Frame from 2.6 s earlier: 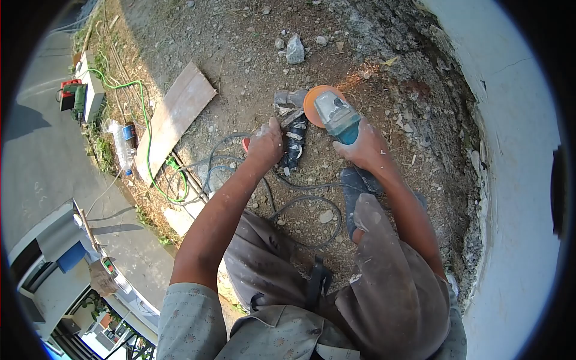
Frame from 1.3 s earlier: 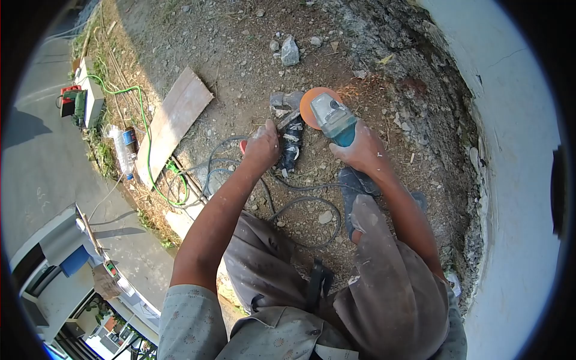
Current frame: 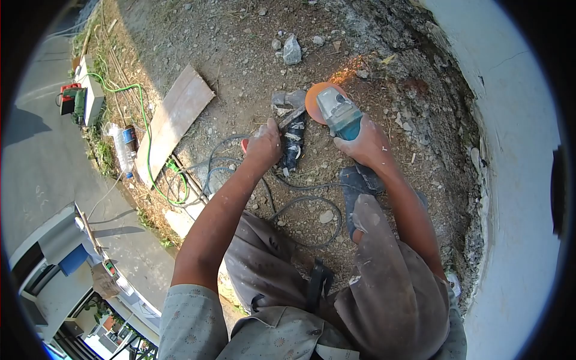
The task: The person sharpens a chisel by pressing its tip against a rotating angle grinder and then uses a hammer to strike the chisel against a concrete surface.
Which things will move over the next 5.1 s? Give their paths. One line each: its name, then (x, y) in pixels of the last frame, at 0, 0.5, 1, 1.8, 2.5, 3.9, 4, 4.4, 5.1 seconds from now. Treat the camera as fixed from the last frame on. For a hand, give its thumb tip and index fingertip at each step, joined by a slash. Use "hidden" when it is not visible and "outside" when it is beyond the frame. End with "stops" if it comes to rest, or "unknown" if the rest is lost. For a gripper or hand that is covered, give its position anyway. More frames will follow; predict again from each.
teal angle grinder with orange disc: (340, 115) (359, 111) (343, 118) (371, 132) (374, 129) (359, 124) (357, 125) (340, 127) (341, 118)
steel chisel with red handle: (275, 128) (279, 124) (275, 127) (248, 125) (223, 101) (282, 128) stops
left hand: (277, 138)/(271, 131) (277, 138)/(271, 131) (275, 141)/(271, 131) (262, 142)/(258, 131) (244, 111)/(237, 111) (280, 141)/(273, 136) (280, 141)/(273, 136) stops
right hand: (337, 140)/(357, 123) (351, 136)/(371, 120) (340, 141)/(360, 124) (359, 155)/(382, 142) (362, 154)/(384, 138) (352, 149)/(376, 131) (350, 150)/(373, 130) (340, 152)/(360, 131) (339, 144)/(360, 124)

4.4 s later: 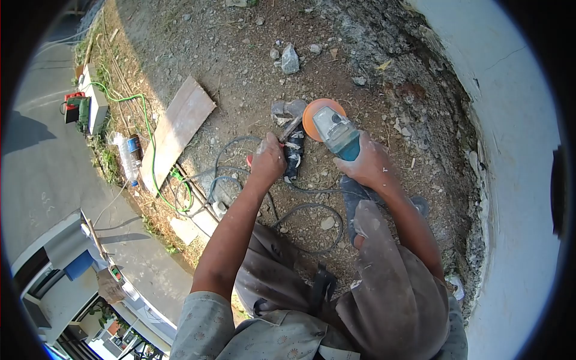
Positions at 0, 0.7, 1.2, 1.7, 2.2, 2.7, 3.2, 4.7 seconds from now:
teal angle grinder with orange disc: (338, 135) (339, 126) (348, 126) (339, 131) (340, 128) (336, 128) (348, 118) (340, 127)
right hand: (338, 160)/(358, 139) (337, 152)/(358, 132) (345, 152)/(367, 132) (338, 157)/(358, 133) (338, 154)/(360, 132) (336, 153)/(356, 133) (343, 143)/(365, 124) (339, 153)/(360, 131)

